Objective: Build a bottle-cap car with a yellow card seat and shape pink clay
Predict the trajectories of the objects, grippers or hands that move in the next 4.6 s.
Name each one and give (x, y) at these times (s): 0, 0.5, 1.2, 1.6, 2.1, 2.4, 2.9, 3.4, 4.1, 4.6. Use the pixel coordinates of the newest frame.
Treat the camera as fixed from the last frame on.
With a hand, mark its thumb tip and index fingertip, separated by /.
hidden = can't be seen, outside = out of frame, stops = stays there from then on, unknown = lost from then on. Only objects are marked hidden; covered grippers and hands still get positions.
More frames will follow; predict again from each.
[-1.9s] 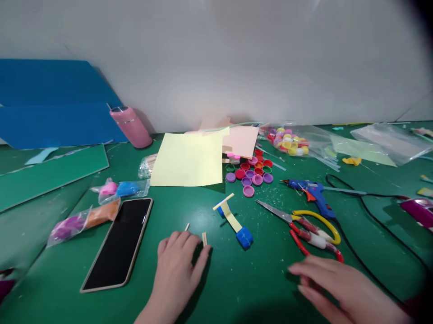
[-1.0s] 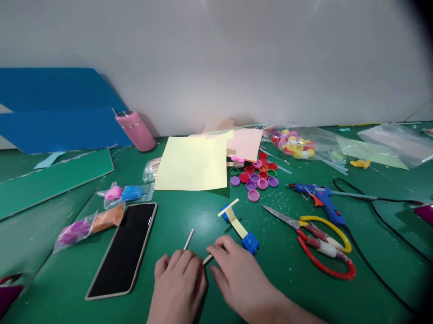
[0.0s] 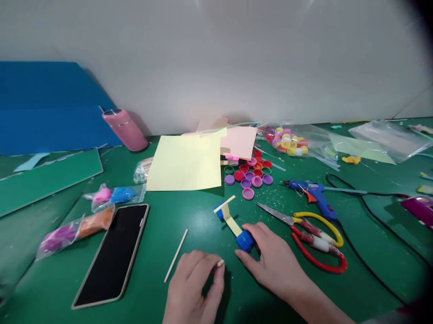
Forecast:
blue bottle-cap car with yellow strip: (234, 226) (225, 230) (221, 233) stops
pair of short wooden sticks: (221, 264) (215, 246) (215, 239) (214, 242) (202, 239) (201, 239) (212, 248) (260, 262) (268, 279) (266, 280)
blue hot glue gun: (312, 192) (312, 192) (312, 192) (312, 192) (313, 192) (315, 190) (342, 182) (289, 218) (271, 223) (268, 224)
left hand: (220, 269)/(223, 266) (217, 253)/(220, 247) (216, 245)/(221, 241) (215, 249)/(220, 242) (199, 232)/(202, 244) (199, 234)/(201, 246) (213, 248)/(215, 251) (261, 262)/(263, 278) (273, 270)/(268, 282) (274, 270)/(265, 280)
right hand: (242, 248)/(241, 227) (229, 260)/(235, 237) (222, 266)/(228, 252) (279, 223)/(282, 217) (317, 205)/(324, 197) (317, 200)/(323, 201) (324, 204)/(320, 204) (276, 244)/(278, 243) (266, 249)/(265, 244) (266, 247)/(261, 237)

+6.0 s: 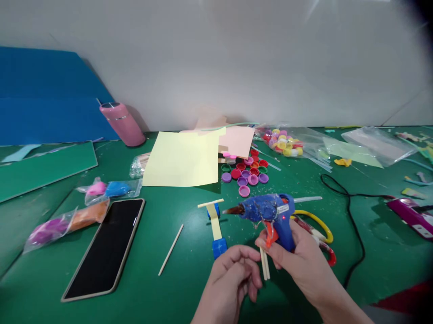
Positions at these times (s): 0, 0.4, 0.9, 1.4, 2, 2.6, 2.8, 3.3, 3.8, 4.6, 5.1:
pair of short wooden sticks: (265, 262) (267, 263) (266, 262) (253, 256) (224, 280) (228, 274) stops
blue hot glue gun: (272, 210) (273, 207) (273, 207) (263, 214) (280, 224) (268, 232) (266, 231) (265, 231) (263, 231) (270, 230) (268, 229)
left hand: (252, 264)/(258, 269) (241, 277)/(244, 294) (249, 257)/(255, 256) (264, 258)/(269, 273) (217, 280)/(226, 269) (224, 270)/(229, 265) (224, 271)/(229, 264) (225, 269)/(230, 266) stops
right hand: (261, 240)/(265, 235) (259, 236)/(264, 231) (259, 236)/(265, 237) (253, 246)/(257, 239) (278, 246)/(272, 238) (272, 253)/(266, 247) (271, 252)/(265, 247) (271, 253)/(264, 245) (269, 252)/(261, 244) (276, 252)/(272, 244) (273, 249)/(269, 243)

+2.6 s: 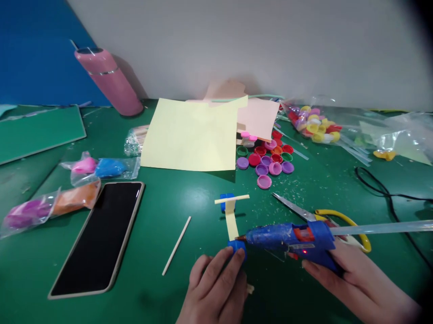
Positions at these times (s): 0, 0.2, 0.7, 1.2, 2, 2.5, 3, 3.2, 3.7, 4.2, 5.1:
blue hot glue gun: (301, 239) (297, 236) (294, 236) (293, 236) (300, 235) (299, 233) (295, 235) (295, 235) (296, 235) (296, 236) (303, 236)
right hand: (307, 266)/(295, 255) (305, 265)/(293, 255) (303, 264)/(291, 251) (300, 263)/(289, 250) (309, 264)/(301, 250) (306, 260)/(298, 249) (301, 259)/(288, 246) (302, 261)/(288, 243) (303, 260)/(289, 240) (303, 261)/(289, 243) (309, 262)/(300, 251)

